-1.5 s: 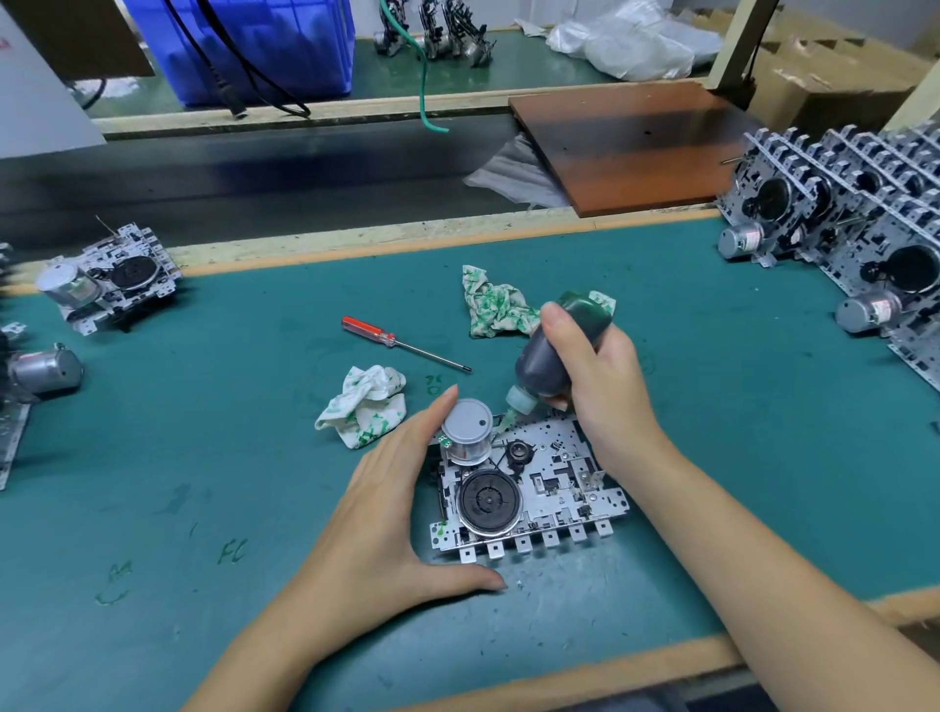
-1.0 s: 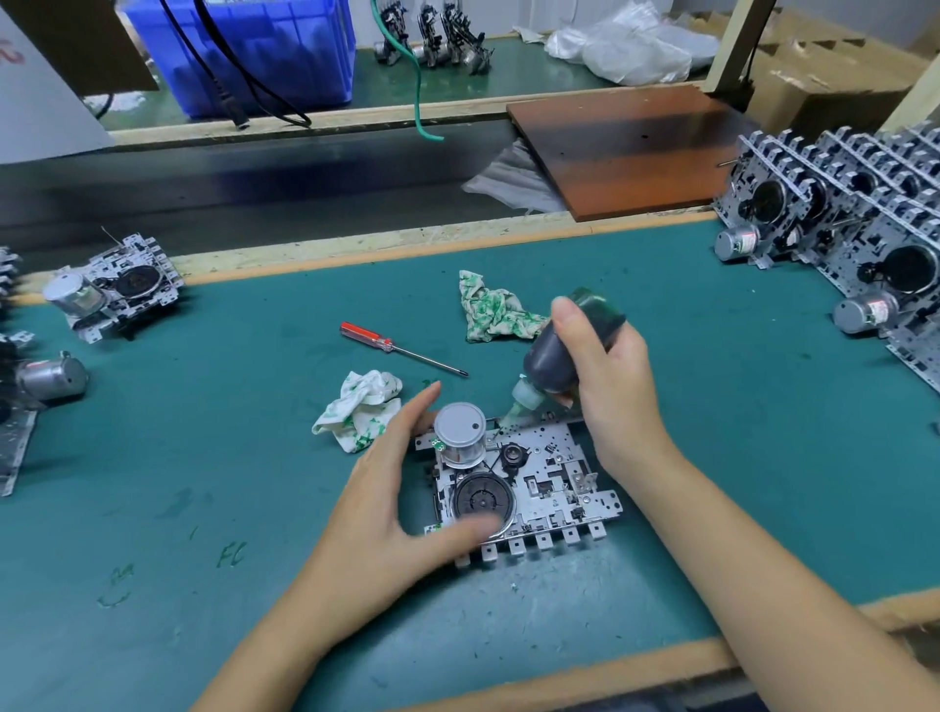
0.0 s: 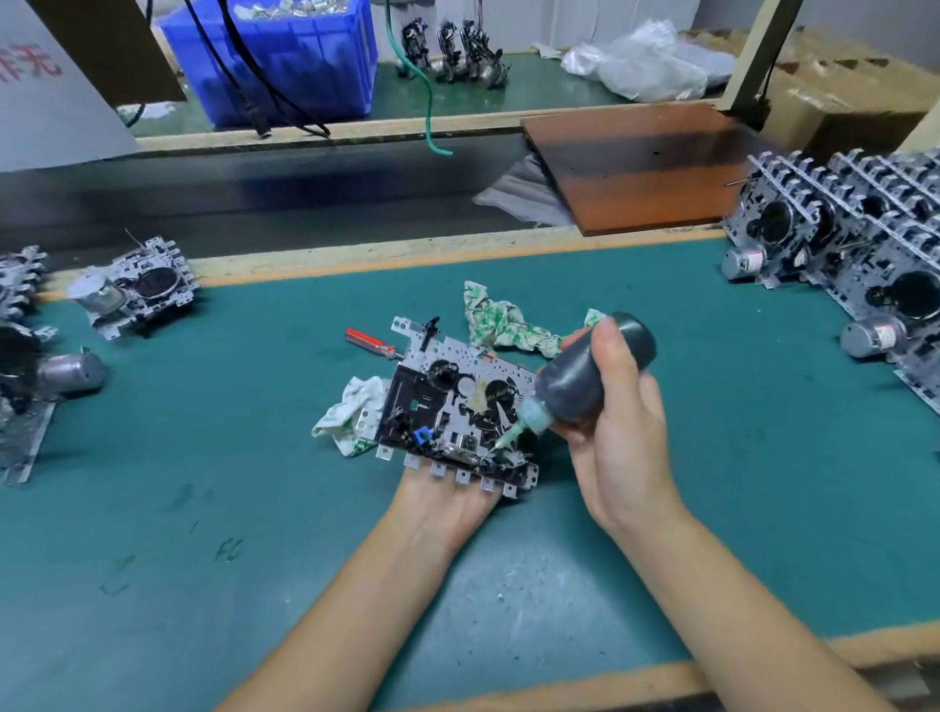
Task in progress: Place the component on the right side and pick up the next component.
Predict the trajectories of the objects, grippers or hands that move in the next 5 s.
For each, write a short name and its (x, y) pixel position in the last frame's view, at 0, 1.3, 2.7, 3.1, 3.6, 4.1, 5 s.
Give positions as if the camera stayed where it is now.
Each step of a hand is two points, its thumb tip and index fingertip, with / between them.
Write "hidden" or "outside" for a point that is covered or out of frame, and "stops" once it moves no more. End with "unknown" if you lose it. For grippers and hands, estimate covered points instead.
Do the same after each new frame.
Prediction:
metal cassette deck mechanism: (455, 411) (505, 461) (436, 470) (442, 475) (446, 481) stops
dark squeeze bottle with green nozzle: (582, 376) (592, 338) (606, 361) stops
green-handled screwdriver: (600, 443) (600, 443) (600, 443) (600, 443) (606, 500) (612, 559) hidden
left hand: (508, 459)/(476, 448) (482, 391)/(478, 366) (340, 365)/(512, 405) (398, 391)/(500, 419) (379, 404)/(488, 431) (388, 404)/(489, 438) (392, 409)/(457, 438)
right hand: (602, 331)/(578, 343) (556, 355)/(591, 319) (465, 564)/(415, 522) (530, 419)/(541, 381) (512, 461)/(532, 521) (490, 483)/(538, 552) (491, 479)/(571, 527)

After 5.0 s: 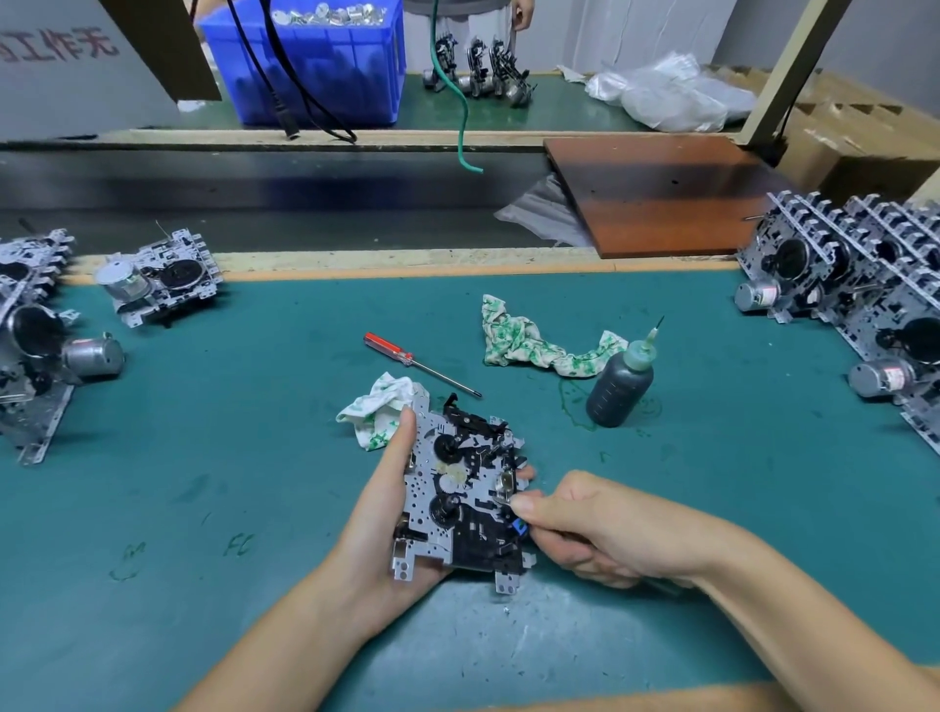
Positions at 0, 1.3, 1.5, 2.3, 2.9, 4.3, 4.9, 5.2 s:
metal cassette deck mechanism: (463, 493) (498, 515) (493, 514) (498, 519) (509, 525) (511, 521) (509, 526) (516, 532)
left hand: (412, 416)/(467, 449) (454, 485)/(397, 506) (504, 621)/(421, 585) (494, 593)/(391, 604) (508, 637)/(398, 615) (474, 598)/(401, 602) (512, 634)/(389, 610) (505, 663)/(397, 631)
right hand: (505, 493)/(584, 546) (533, 576)/(599, 542) (536, 564)/(596, 543) (536, 588)/(601, 560) (543, 573)/(609, 555) (541, 600)/(610, 560) (543, 582)/(615, 568) (540, 589)/(615, 559)

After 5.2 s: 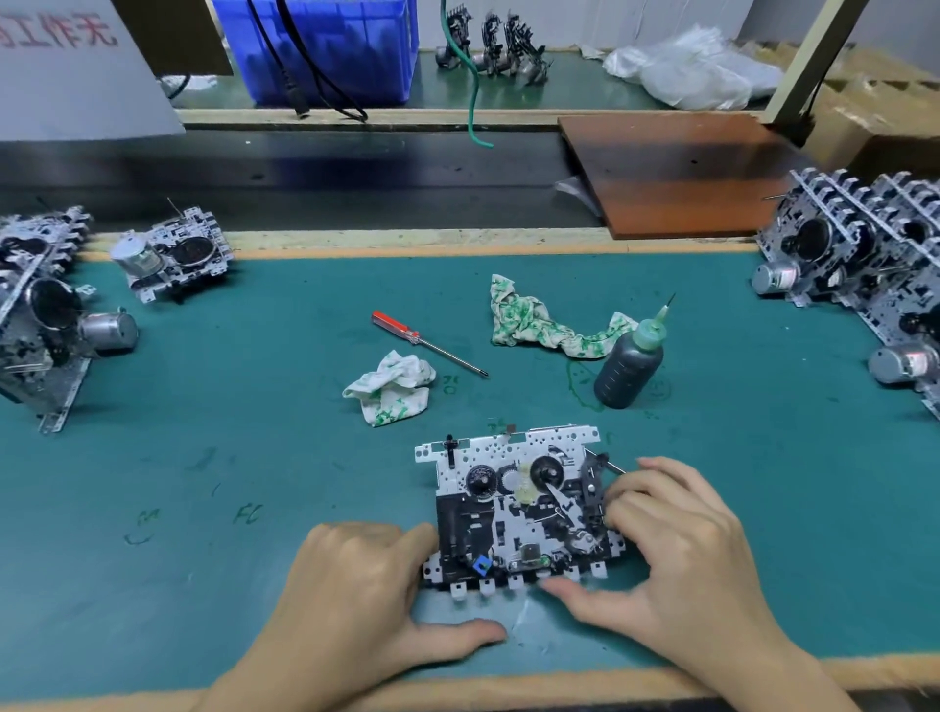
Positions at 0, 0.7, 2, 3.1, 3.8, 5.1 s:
metal cassette deck mechanism: (519, 508) (513, 511) (507, 543) (496, 526) (507, 526) (527, 525)
left hand: (504, 633)/(399, 599) (503, 607)/(394, 588) (444, 484)/(366, 585) (407, 497)/(398, 573) (524, 519)/(512, 483) (530, 500)/(545, 494)
right hand: (542, 564)/(618, 538) (550, 557)/(620, 551) (583, 488)/(630, 605) (575, 554)/(615, 550) (532, 560)/(530, 491) (554, 566)/(566, 517)

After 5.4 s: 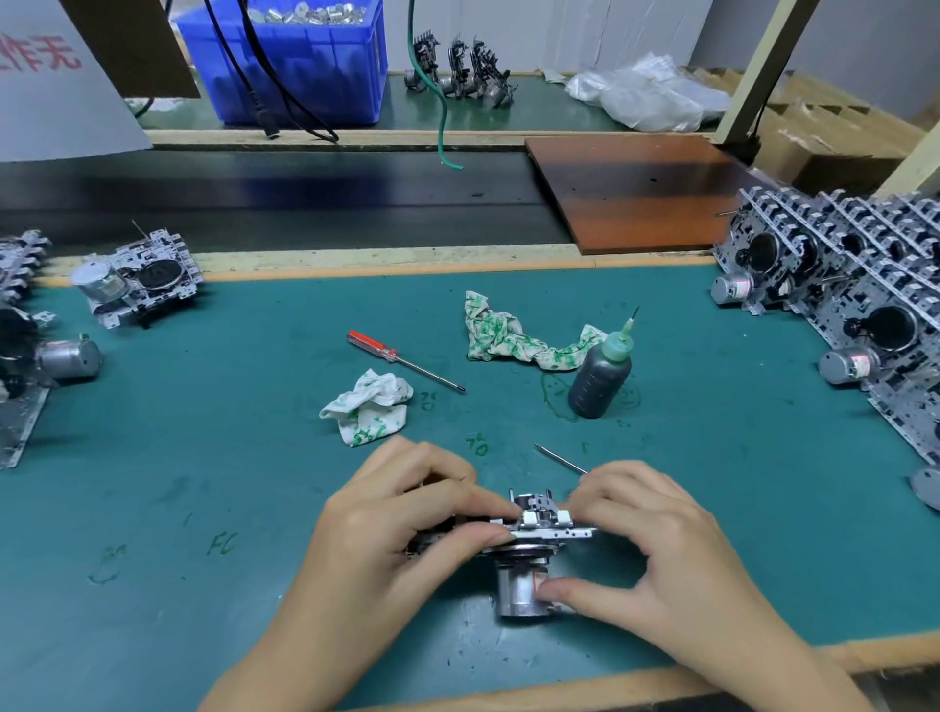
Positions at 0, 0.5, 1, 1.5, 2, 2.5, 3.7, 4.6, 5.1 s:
metal cassette deck mechanism: (508, 537) (514, 539) (511, 536) (510, 537) (509, 541) (508, 539) (475, 542) (506, 496) (506, 500)
left hand: (506, 517)/(521, 511) (506, 519)/(524, 510) (509, 514)/(529, 498) (505, 515)/(524, 506) (507, 515)/(521, 487) (508, 517)/(521, 495) (533, 519)/(510, 482) (483, 585)/(469, 412) (488, 580)/(479, 397)
right hand: (531, 590)/(534, 529) (502, 572)/(500, 503) (521, 593)/(501, 481) (548, 572)/(549, 526) (510, 569)/(508, 509) (514, 580)/(502, 503) (521, 533)/(522, 561) (589, 485)/(585, 520) (585, 488)/(576, 525)

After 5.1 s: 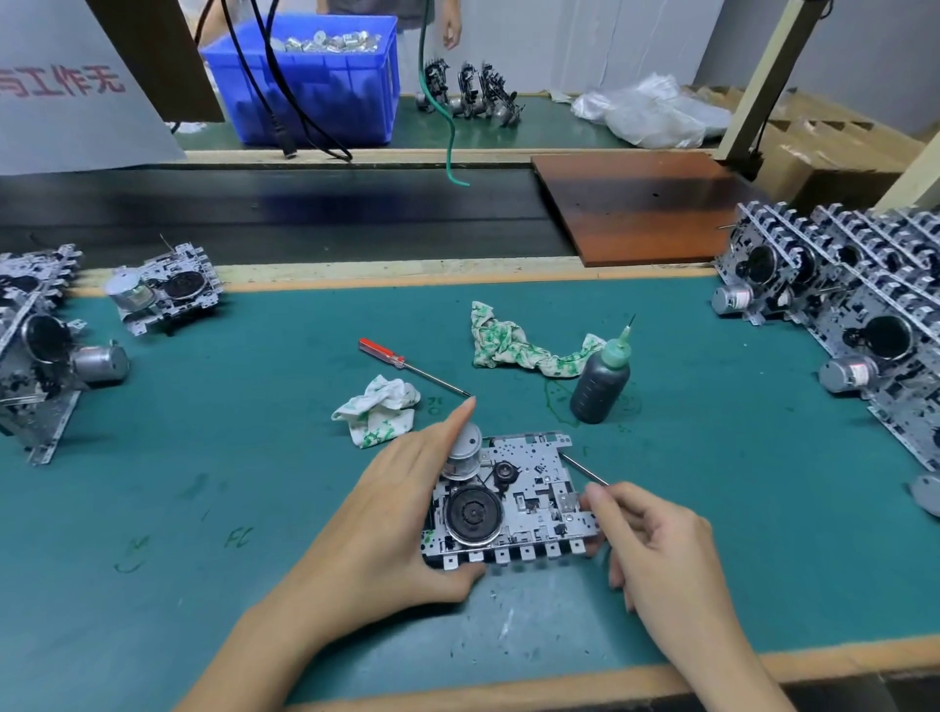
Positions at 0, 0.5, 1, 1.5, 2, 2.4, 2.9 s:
metal cassette deck mechanism: (508, 499) (511, 502) (514, 501) (517, 503) (516, 506) (534, 516) (847, 431)
left hand: (490, 576)/(482, 398) (505, 594)/(482, 396) (518, 587)/(497, 398) (530, 618)/(496, 398) (513, 626)/(501, 406) (510, 539)/(493, 478) (824, 518)/(765, 442)
right hand: (585, 489)/(576, 525) (588, 487)/(586, 534) (597, 495)/(577, 516) (598, 497)/(584, 531) (606, 480)/(625, 570) (561, 525)/(570, 588) (914, 375)/(923, 455)

